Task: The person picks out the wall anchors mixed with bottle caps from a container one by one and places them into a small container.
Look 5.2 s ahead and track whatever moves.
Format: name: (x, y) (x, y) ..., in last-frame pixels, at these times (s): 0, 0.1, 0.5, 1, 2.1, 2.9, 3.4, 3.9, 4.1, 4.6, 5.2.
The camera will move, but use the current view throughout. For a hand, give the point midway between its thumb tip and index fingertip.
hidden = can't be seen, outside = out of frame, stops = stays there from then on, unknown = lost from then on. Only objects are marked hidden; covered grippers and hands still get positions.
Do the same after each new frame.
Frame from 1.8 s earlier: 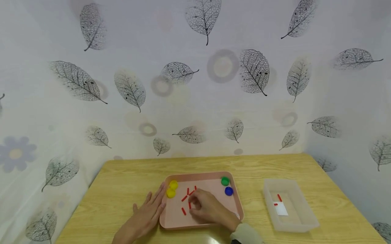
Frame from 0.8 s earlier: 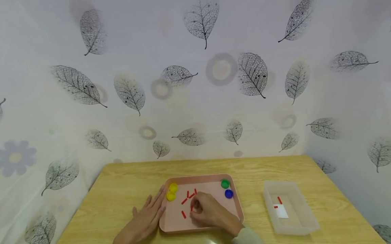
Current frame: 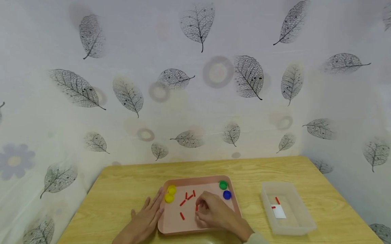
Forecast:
red wall anchor: (197, 208) (198, 208) (202, 206) (210, 204) (235, 191) (254, 187) (266, 186) (273, 188) (274, 189) (271, 201) (271, 201)
right hand: (196, 211) (197, 210) (202, 210) (210, 207) (235, 194) (254, 190) (266, 189) (273, 192) (274, 191) (276, 191) (262, 188)

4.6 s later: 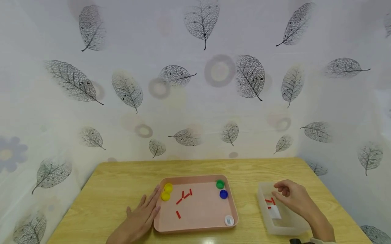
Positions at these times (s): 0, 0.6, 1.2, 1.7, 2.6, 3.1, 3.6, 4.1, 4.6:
right hand: (273, 191) (260, 188) (245, 192) (232, 194) (207, 207) (189, 210) (181, 215) (178, 216) (177, 216)

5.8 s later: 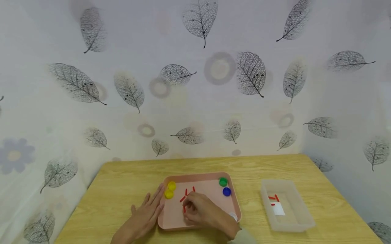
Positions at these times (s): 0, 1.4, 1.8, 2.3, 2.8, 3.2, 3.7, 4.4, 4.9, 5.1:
red wall anchor: (185, 209) (205, 202) (212, 199) (223, 196) (236, 190) (245, 186) (255, 183) (266, 182) (269, 185) (269, 187)
right hand: (184, 211) (205, 205) (212, 202) (222, 199) (235, 193) (244, 189) (255, 185) (266, 185) (269, 187) (269, 189)

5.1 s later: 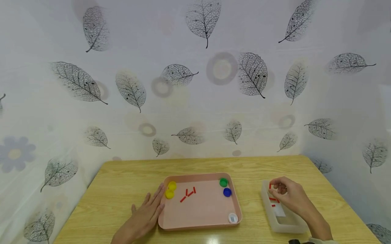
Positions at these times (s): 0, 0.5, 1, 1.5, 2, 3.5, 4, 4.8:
red wall anchor: (270, 186) (271, 188) (272, 197) stops
right hand: (269, 189) (271, 190) (271, 191) (267, 187) (254, 189) (220, 197) (213, 196) (201, 192)

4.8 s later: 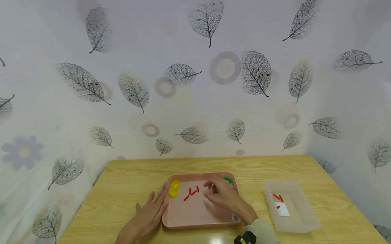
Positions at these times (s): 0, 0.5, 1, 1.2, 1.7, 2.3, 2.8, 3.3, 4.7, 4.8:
red wall anchor: (198, 189) (198, 189) (197, 189) (197, 189) (197, 189) (197, 189) (199, 187) (203, 188) (221, 196) (224, 195)
right hand: (205, 191) (200, 190) (199, 189) (199, 189) (198, 190) (197, 191) (200, 190) (203, 190) (221, 197) (223, 197)

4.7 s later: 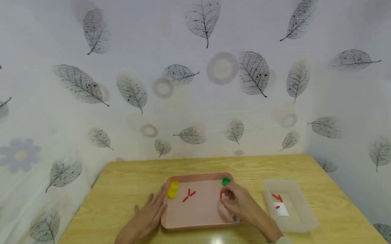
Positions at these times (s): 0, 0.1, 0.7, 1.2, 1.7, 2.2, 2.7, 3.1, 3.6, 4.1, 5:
red wall anchor: (221, 196) (223, 195) (237, 189) (251, 184) (262, 182) (269, 182) (273, 185) (272, 194) (272, 194) hidden hidden
right hand: (221, 198) (222, 198) (236, 192) (251, 187) (262, 184) (269, 185) (274, 188) (274, 188) (272, 187) (265, 187) (243, 193)

